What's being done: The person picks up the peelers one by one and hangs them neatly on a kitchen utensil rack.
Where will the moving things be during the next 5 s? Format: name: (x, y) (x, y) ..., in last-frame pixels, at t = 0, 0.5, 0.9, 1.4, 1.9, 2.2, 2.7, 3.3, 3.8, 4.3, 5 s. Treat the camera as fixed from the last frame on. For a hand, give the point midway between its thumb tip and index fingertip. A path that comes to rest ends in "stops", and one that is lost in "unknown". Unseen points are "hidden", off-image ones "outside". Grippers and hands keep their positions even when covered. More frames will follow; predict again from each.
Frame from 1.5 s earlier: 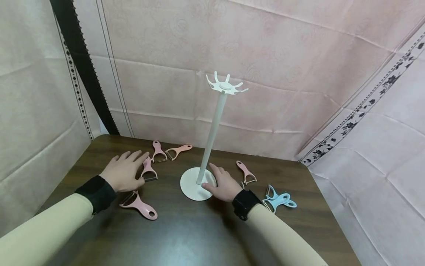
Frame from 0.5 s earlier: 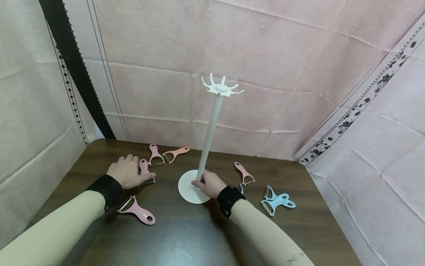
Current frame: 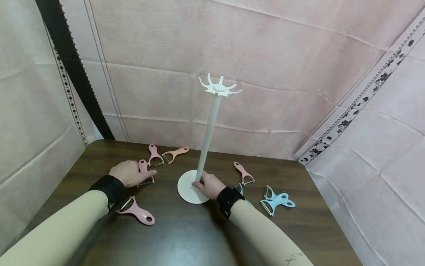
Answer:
pink peeler: (143, 170) (144, 171) (142, 170) (138, 171) (149, 142) (163, 125) (182, 102) (194, 86) (199, 83) (200, 95) (205, 98)
left hand: (144, 174) (142, 174) (141, 174) (139, 174) (149, 146) (164, 131) (182, 110) (196, 97) (201, 95) (200, 105) (191, 105)

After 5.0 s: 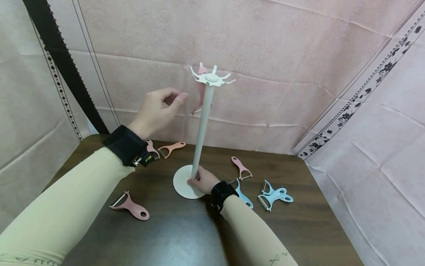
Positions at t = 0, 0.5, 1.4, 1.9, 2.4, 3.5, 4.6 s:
pink peeler: (151, 149) (151, 149) (151, 149) (151, 148) (151, 148) (143, 149) (153, 122)
left hand: (184, 98) (158, 113) (144, 148) (148, 152) (147, 153) (141, 153) (151, 128)

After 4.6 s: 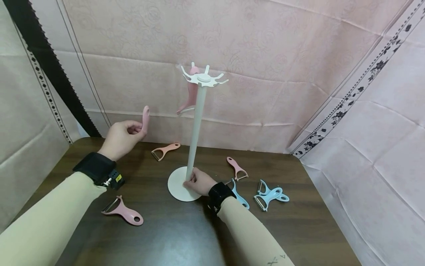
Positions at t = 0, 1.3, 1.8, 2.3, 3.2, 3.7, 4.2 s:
pink peeler: (145, 124) (163, 90) (172, 83) (177, 83) (182, 92) stops
left hand: (143, 130) (161, 103) (169, 98) (174, 97) (180, 107) (177, 111) (161, 110)

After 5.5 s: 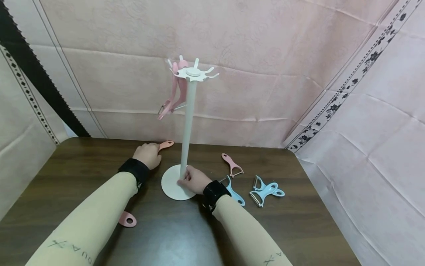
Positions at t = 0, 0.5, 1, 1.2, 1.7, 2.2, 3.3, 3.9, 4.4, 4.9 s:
orange peeler: (160, 147) (158, 150) (156, 154) (156, 155) (152, 156) (142, 153) (140, 112) (145, 101) (155, 90) (162, 89)
left hand: (164, 148) (157, 155) (151, 156) (151, 156) (146, 159) (136, 155) (137, 113) (142, 103) (152, 94) (159, 92)

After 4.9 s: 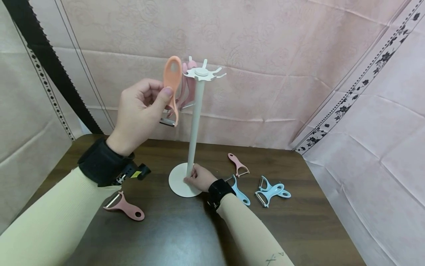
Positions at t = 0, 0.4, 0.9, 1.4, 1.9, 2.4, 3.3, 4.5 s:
orange peeler: (171, 89) (176, 93) (178, 93) (180, 97) (178, 99) (184, 98) stops
left hand: (169, 92) (172, 96) (174, 96) (175, 100) (164, 113) (163, 155) (136, 204) (127, 206)

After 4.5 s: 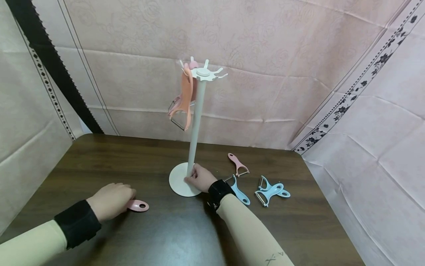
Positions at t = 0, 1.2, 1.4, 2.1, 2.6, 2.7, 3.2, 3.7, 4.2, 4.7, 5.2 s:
pink peeler: (131, 205) (133, 197) (132, 197) (129, 195) (135, 176) (137, 171) (155, 148) (162, 127) (186, 103) (194, 103) (198, 103)
left hand: (127, 206) (129, 201) (129, 200) (125, 194) (133, 179) (136, 172) (151, 148) (157, 129) (179, 107) (187, 106) (190, 110)

